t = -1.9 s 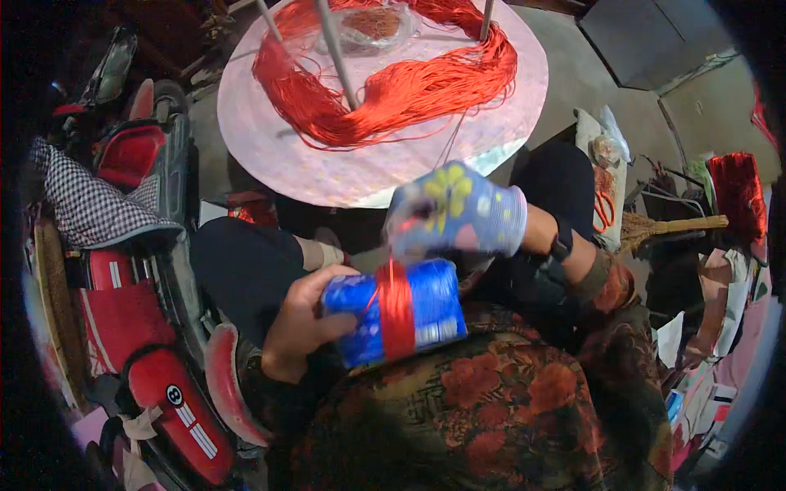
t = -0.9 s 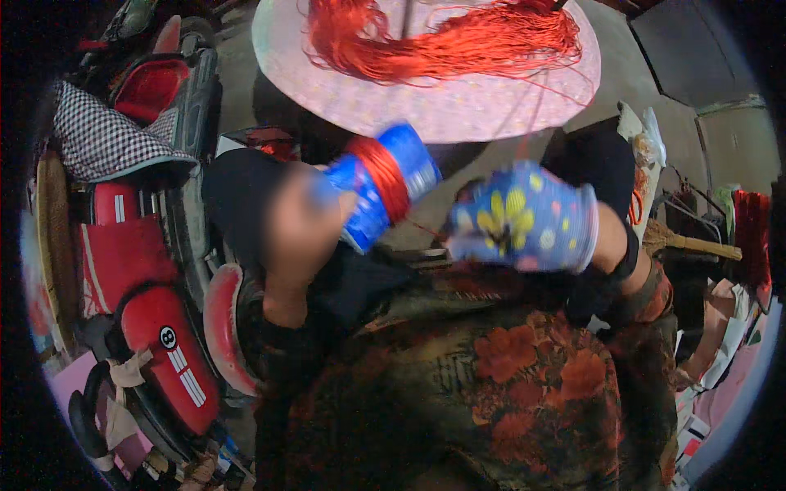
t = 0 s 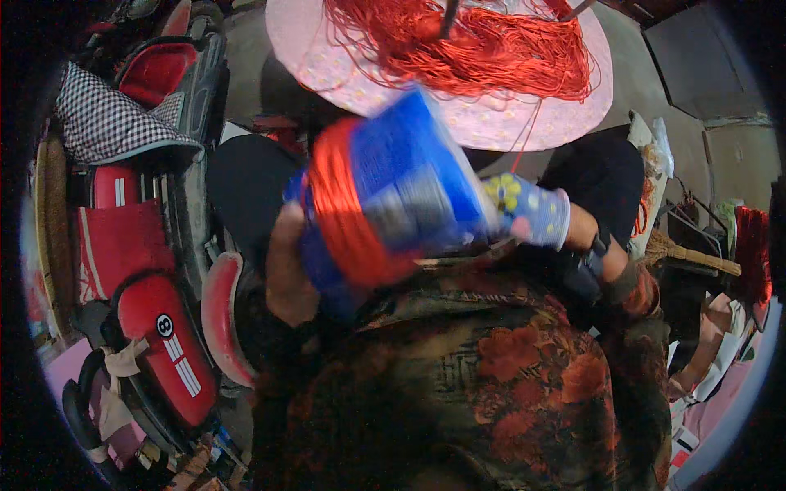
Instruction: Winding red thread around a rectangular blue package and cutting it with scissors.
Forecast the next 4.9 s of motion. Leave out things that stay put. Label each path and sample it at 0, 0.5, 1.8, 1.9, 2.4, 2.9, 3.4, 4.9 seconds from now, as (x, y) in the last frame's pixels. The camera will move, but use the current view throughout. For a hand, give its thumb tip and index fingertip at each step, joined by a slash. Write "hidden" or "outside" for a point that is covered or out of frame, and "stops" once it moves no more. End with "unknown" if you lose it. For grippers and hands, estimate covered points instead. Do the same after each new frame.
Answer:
rectangular blue package: (387, 196) (407, 320) (364, 164) (369, 166) (362, 158) (385, 305) (425, 267) (375, 171)
coil of red thread: (345, 209) (367, 298) (325, 196) (370, 164) (328, 181) (314, 267) (420, 265) (381, 164)
left hand: (314, 216)/(346, 177) (334, 272)/(367, 220) (288, 191)/(321, 176) (318, 181)/(325, 164) (293, 182)/(332, 157) (342, 222)/(382, 222) (362, 241)/(385, 207) (345, 187)/(335, 162)
right hand: (467, 223)/(460, 221) (479, 174)/(466, 168) (472, 213)/(467, 212) (466, 244)/(464, 234) (469, 229)/(467, 225) (476, 182)/(469, 184) (458, 166)/(454, 165) (475, 252)/(459, 235)

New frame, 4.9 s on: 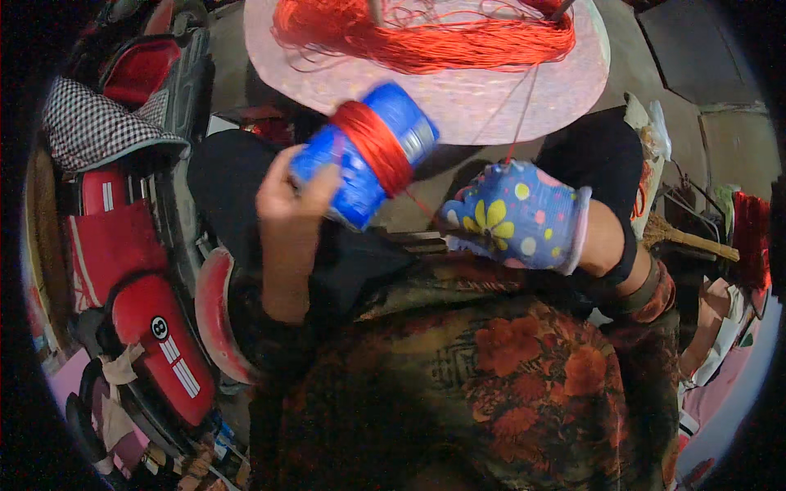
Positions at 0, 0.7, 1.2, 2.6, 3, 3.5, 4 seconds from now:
rectangular blue package: (366, 155) (404, 216) (390, 182) (423, 239) (384, 188) (352, 157) (342, 143)
coil of red thread: (372, 147) (417, 203) (404, 174) (426, 237) (399, 180) (356, 150) (325, 156)
left hand: (334, 172)/(323, 146) (374, 215)/(370, 184) (366, 180)/(360, 165) (369, 222)/(385, 194) (356, 190)/(351, 171) (307, 170)/(308, 151) (256, 167)/(295, 128)
right hand: (474, 240)/(456, 222) (447, 196)/(453, 179) (469, 231)/(463, 216) (451, 148)/(446, 144) (459, 219)/(457, 207) (457, 227)/(453, 212) (459, 219)/(450, 206)

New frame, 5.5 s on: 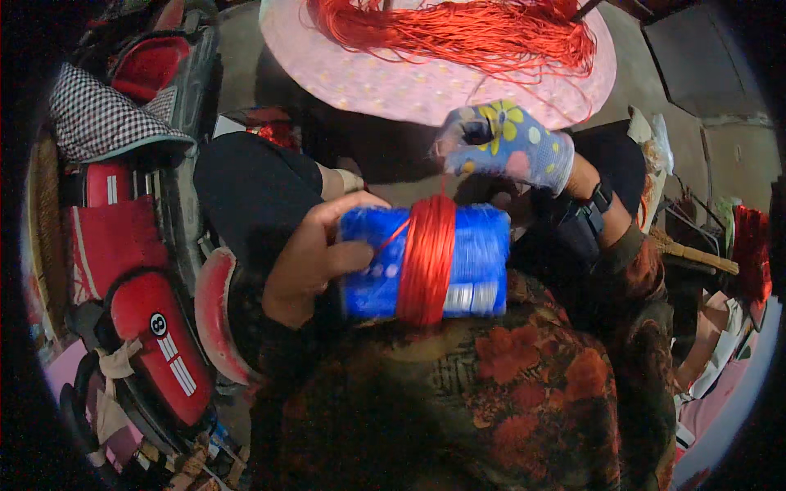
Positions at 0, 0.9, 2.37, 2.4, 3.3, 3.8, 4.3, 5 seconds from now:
rectangular blue package: (424, 261) (346, 153) (402, 207) (412, 230) (400, 266) (415, 243) (396, 204) (391, 184)
coil of red thread: (426, 260) (337, 160) (421, 199) (426, 220) (379, 260) (420, 241) (420, 193) (411, 176)
left hand: (378, 254)/(392, 216) (271, 176)/(300, 142) (368, 207)/(363, 184) (377, 217)/(375, 194) (307, 234)/(359, 195) (361, 227)/(380, 205) (374, 198)/(370, 178) (364, 183)/(362, 169)
right hand: (450, 162)/(450, 157) (452, 232)/(457, 217) (459, 230)/(455, 213) (454, 218)/(453, 203) (451, 184)/(446, 186) (447, 160)/(444, 155) (453, 211)/(460, 189) (460, 195)/(459, 183)

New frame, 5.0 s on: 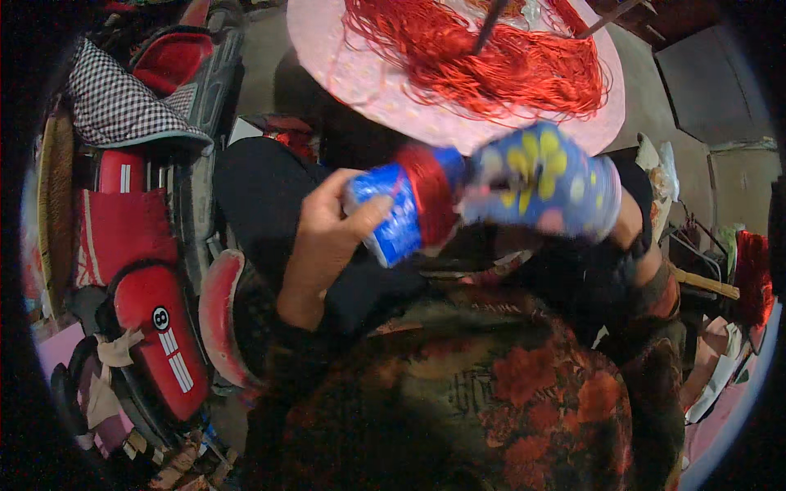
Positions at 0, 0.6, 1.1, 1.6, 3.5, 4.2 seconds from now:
rectangular blue package: (407, 203) (420, 227) (384, 184) (378, 175) (365, 179) (403, 212)
coil of red thread: (427, 195) (442, 220) (394, 175) (371, 182) (367, 176) (414, 204)
left hand: (381, 200)/(378, 186) (398, 220)/(392, 204) (342, 192)/(344, 168) (303, 192)/(332, 159) (313, 193)/(326, 170) (367, 215)/(362, 196)
right hand: (474, 215)/(474, 204) (476, 237)/(485, 218) (480, 262)/(469, 243) (460, 253)/(453, 242) (472, 291)/(463, 278) (470, 271)/(472, 255)

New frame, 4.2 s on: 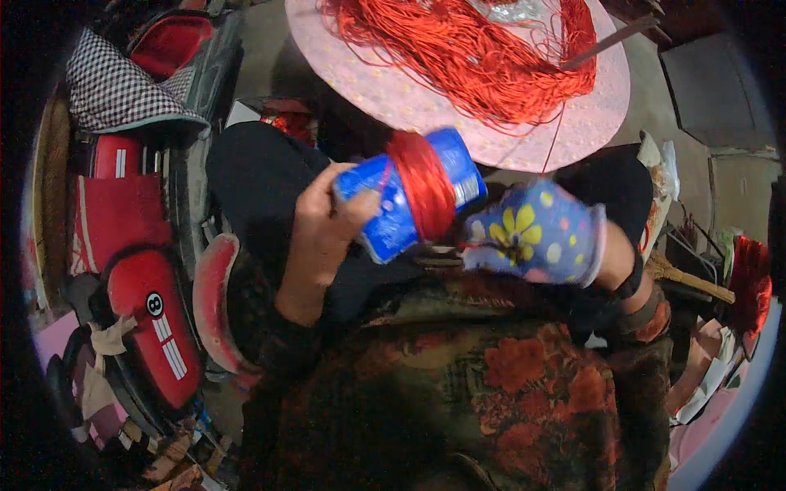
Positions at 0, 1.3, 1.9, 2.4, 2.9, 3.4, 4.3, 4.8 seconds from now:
rectangular blue package: (410, 193) (374, 192) (433, 275) (456, 267) (420, 209) (435, 190) (473, 277) (468, 287)
coil of red thread: (422, 185) (324, 209) (427, 272) (471, 267) (445, 204) (441, 182) (478, 268) (477, 261)
left hand: (372, 193)/(369, 174) (332, 188)/(375, 161) (363, 229)/(413, 218) (417, 249)/(429, 233) (404, 206)/(395, 185) (386, 201)/(406, 177) (450, 291)/(452, 201) (446, 284)/(452, 220)
right hand: (475, 259)/(478, 244) (485, 181)/(476, 176) (469, 215)/(468, 213) (477, 203)/(488, 187) (487, 242)/(497, 228) (520, 163)/(520, 120) (510, 308)/(518, 204) (502, 321)/(499, 225)

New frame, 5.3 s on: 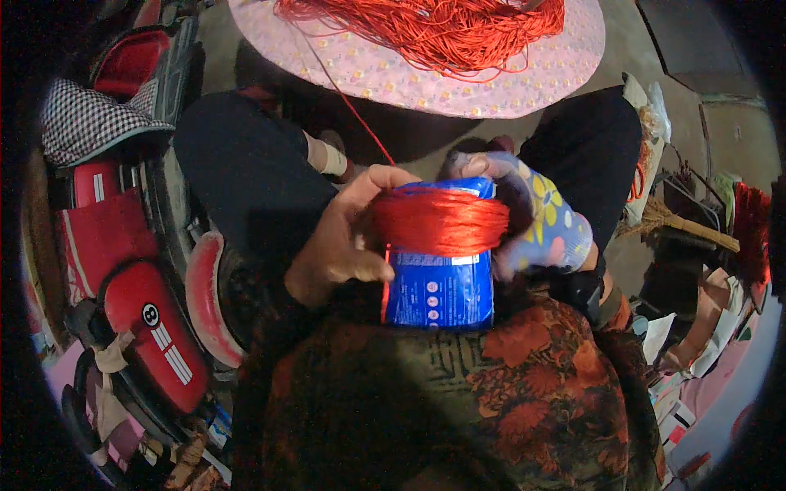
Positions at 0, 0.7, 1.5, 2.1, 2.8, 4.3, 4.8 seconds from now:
rectangular blue package: (440, 255) (436, 256) (384, 223) (303, 279) stops
coil of red thread: (441, 222) (425, 184) (508, 127) (496, 135) (442, 187) (409, 134) (429, 132)
left hand: (399, 276)/(417, 191) (390, 203)/(414, 157) (390, 243)/(385, 134) (330, 261)/(358, 191) (429, 200)/(435, 122) (442, 179)/(435, 125) (455, 178)/(445, 140)
right hand: (487, 280)/(462, 170) (468, 198)/(437, 152) (556, 111)/(528, 88) (491, 143)/(487, 106) (456, 191)/(453, 153) (428, 144)/(431, 120) (452, 130)/(448, 119)

